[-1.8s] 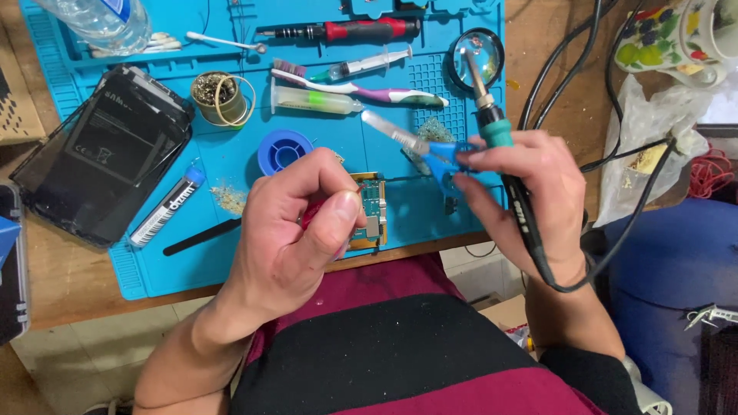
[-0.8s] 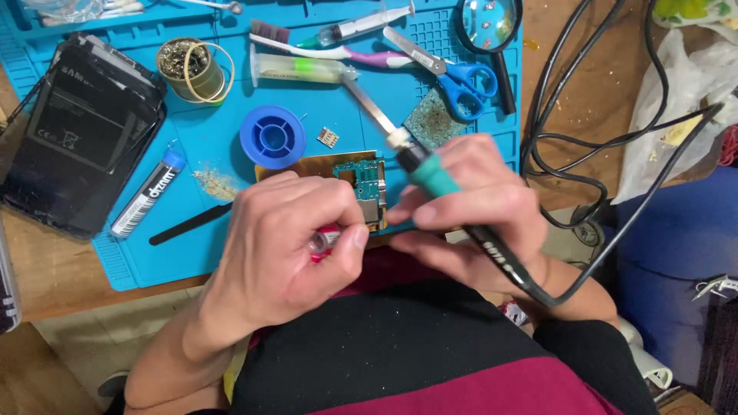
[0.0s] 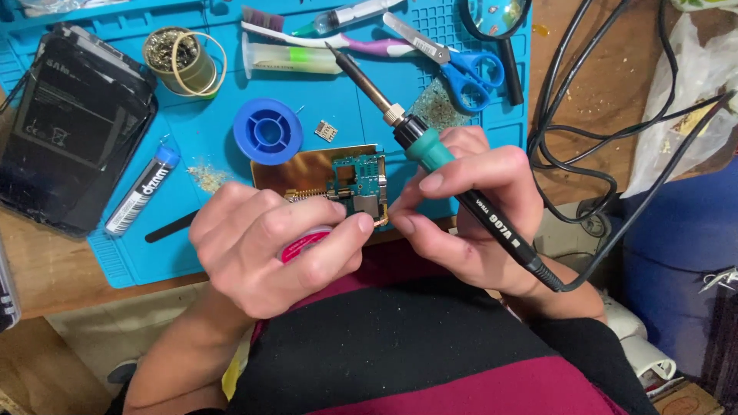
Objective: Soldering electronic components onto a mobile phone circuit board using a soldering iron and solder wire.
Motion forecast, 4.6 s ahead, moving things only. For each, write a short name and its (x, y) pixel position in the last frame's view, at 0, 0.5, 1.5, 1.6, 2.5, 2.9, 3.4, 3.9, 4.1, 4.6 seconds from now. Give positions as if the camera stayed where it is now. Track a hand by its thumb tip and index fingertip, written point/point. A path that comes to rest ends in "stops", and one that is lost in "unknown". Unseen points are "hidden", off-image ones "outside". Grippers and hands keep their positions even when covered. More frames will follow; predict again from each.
soldering iron with green grip: (430, 152) (507, 192) (442, 217) stops
pink spool of desoldering wick: (306, 247) (311, 208) (304, 191) stops
left hand: (365, 228)/(370, 222) (348, 189)/(362, 181) (352, 174)/(345, 171) (341, 168)/(343, 172) (348, 167)/(344, 171) (351, 167)/(344, 170) (351, 169)/(347, 169) (354, 167)/(346, 167) (347, 164)/(344, 165) (343, 163)/(345, 167)
right hand: (397, 216)/(439, 187) (525, 223)/(539, 183) (447, 234)/(457, 214) (445, 234)/(455, 211) (444, 230)/(456, 213) (441, 229)/(454, 212) (445, 230)/(454, 212) (443, 228)/(456, 212) (441, 229)/(454, 212) (447, 230)/(461, 209)

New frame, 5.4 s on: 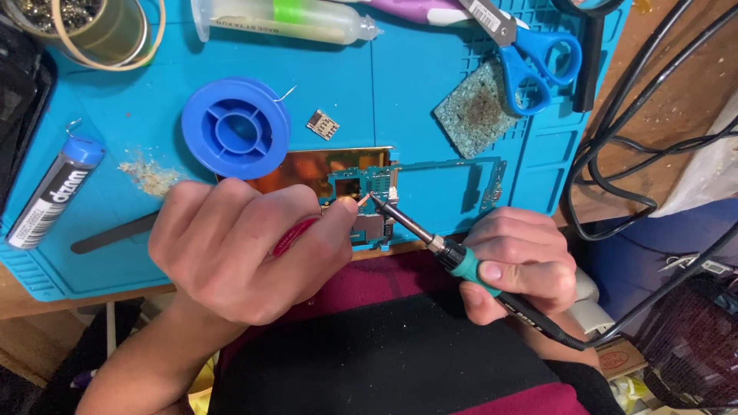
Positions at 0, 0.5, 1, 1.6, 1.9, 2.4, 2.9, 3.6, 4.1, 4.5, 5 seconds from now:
pink spool of desoldering wick: (294, 236) (293, 236) (291, 236) (297, 238) (299, 236) (300, 235) (303, 231) (310, 229) (314, 228) stops
left hand: (341, 208)/(357, 203) (340, 209)/(356, 204) (337, 198)/(350, 203) (372, 226)/(357, 204) (360, 213)/(353, 204) (368, 214)/(354, 203) (348, 201)/(355, 201) (360, 208)/(362, 202) (370, 204)/(364, 201) (377, 209)/(366, 199) (377, 208)/(365, 202)
right hand: (467, 286)/(489, 270) (470, 288)/(485, 270) (462, 285)/(486, 272) (466, 284)/(491, 273) (466, 282)/(494, 272) (466, 286)/(490, 273) (469, 284)/(497, 274) (475, 283)/(505, 273) (474, 284)/(504, 275) (478, 282)/(508, 273) (482, 286)/(511, 276)

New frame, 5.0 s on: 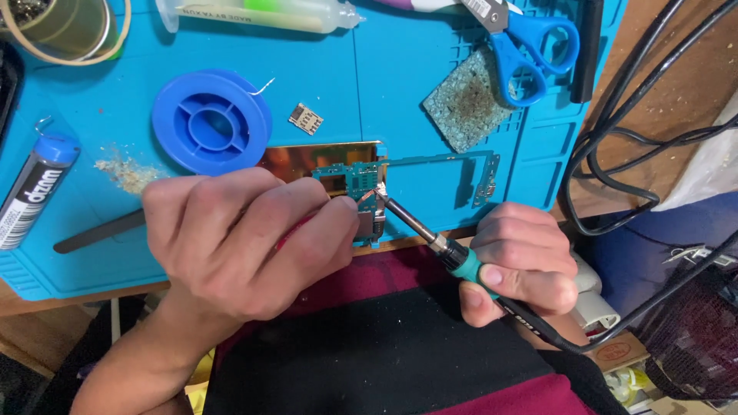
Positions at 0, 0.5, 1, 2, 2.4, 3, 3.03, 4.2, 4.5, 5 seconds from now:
soldering iron with green grip: (468, 266) (469, 266) (467, 265) (478, 272) (472, 270) (469, 268) (469, 268) (461, 272) (460, 272) (452, 270)
left hand: (355, 209)/(344, 203) (331, 201)/(348, 202) (338, 202)/(349, 201) (320, 197)/(346, 199) (335, 203)/(345, 205) (331, 203)/(344, 208) (333, 203)/(344, 209) (364, 228)/(339, 217) stops
right hand: (470, 287)/(501, 278) (472, 288)/(499, 278) (468, 286)/(500, 278) (484, 298)/(516, 284) (476, 294)/(503, 278) (469, 291)/(501, 280) (470, 292)/(501, 280) (463, 294)/(493, 284) (462, 294)/(491, 281) (455, 292)/(486, 282)

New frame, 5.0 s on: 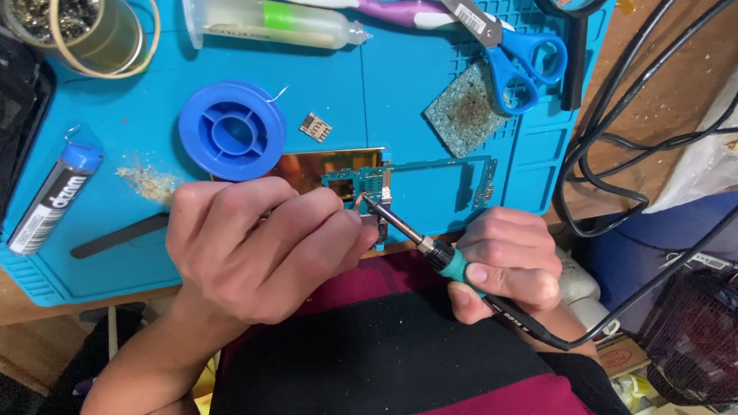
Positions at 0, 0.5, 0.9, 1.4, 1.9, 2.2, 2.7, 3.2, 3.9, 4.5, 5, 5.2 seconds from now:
soldering iron with green grip: (454, 266) (454, 265) (454, 265) (457, 265) (461, 265) (462, 266) (464, 264) (467, 264) (469, 264) (465, 265) (458, 263) (455, 264)
left hand: (372, 221)/(346, 217) (373, 221)/(348, 210) (374, 219)/(349, 210) (384, 222)/(353, 214) (394, 233)/(354, 214) (396, 234)/(358, 212) (396, 234)/(356, 214) (396, 234)/(358, 213) (401, 241)/(362, 212) stops
right hand: (458, 287)/(486, 276) (458, 286)/(486, 275) (458, 283)/(487, 275) (460, 286)/(490, 276) (462, 284)/(494, 275) (463, 286)/(493, 276) (466, 282)/(496, 275) (469, 285)/(497, 275) (471, 285)/(501, 276) (465, 289)/(493, 277) (462, 285)/(490, 273) (460, 283)/(486, 273)

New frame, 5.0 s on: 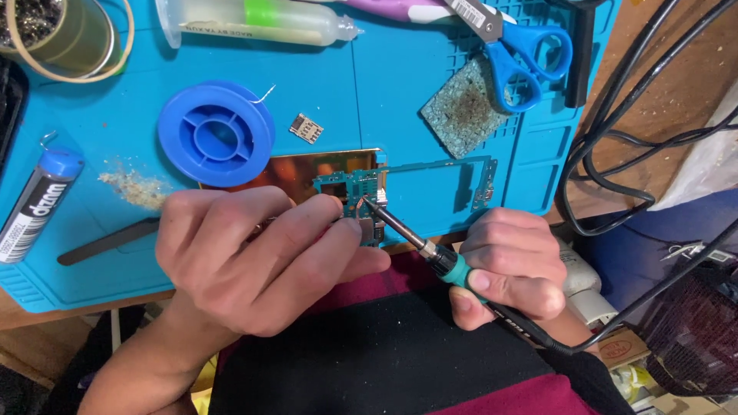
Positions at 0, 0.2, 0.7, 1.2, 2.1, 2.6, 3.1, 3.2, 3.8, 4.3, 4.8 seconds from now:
soldering iron with green grip: (457, 271) (453, 271) (452, 270) (464, 270) (525, 275) (530, 287) (476, 268) (475, 268) (462, 259) stops
pink spool of desoldering wick: hidden hidden hidden hidden (299, 259) (298, 254) (314, 242) stops
left hand: (391, 252)/(351, 222) (392, 252)/(352, 222) (392, 252)/(352, 221) (392, 252)/(354, 220) (328, 214)/(307, 202) (351, 259)/(329, 210) (350, 225)/(331, 190) (348, 226)/(334, 187) (344, 223)/(334, 185) (339, 213)/(334, 183) (337, 210)/(333, 185)
right hand: (461, 294)/(490, 281) (458, 292)/(486, 281) (456, 292)/(486, 280) (468, 291)/(495, 283) (530, 302)/(570, 291) (541, 324)/(575, 295) (476, 291)/(497, 275) (476, 290)/(492, 276) (465, 282)/(480, 270) (467, 281)/(488, 270) (459, 281)/(489, 271)

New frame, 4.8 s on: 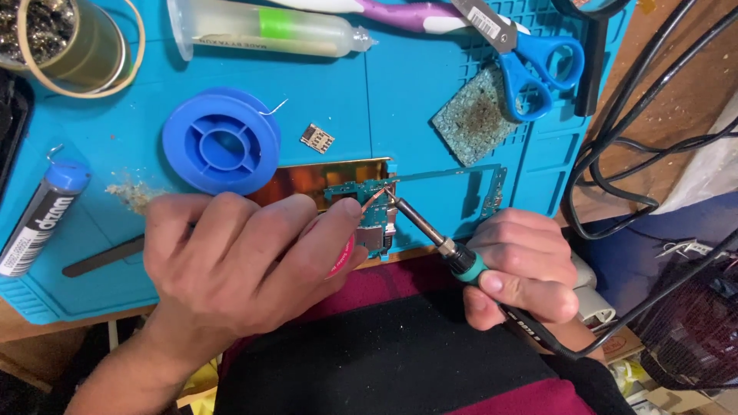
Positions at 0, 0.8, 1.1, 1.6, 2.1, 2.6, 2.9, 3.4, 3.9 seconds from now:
right hand: (475, 293)/(505, 282) (460, 295)/(494, 285) (459, 295)/(495, 285) (463, 288)/(499, 284) (472, 289)/(511, 285) (482, 299)/(517, 287) (486, 300)/(528, 286) (477, 289)/(515, 284) (473, 290)/(510, 287)

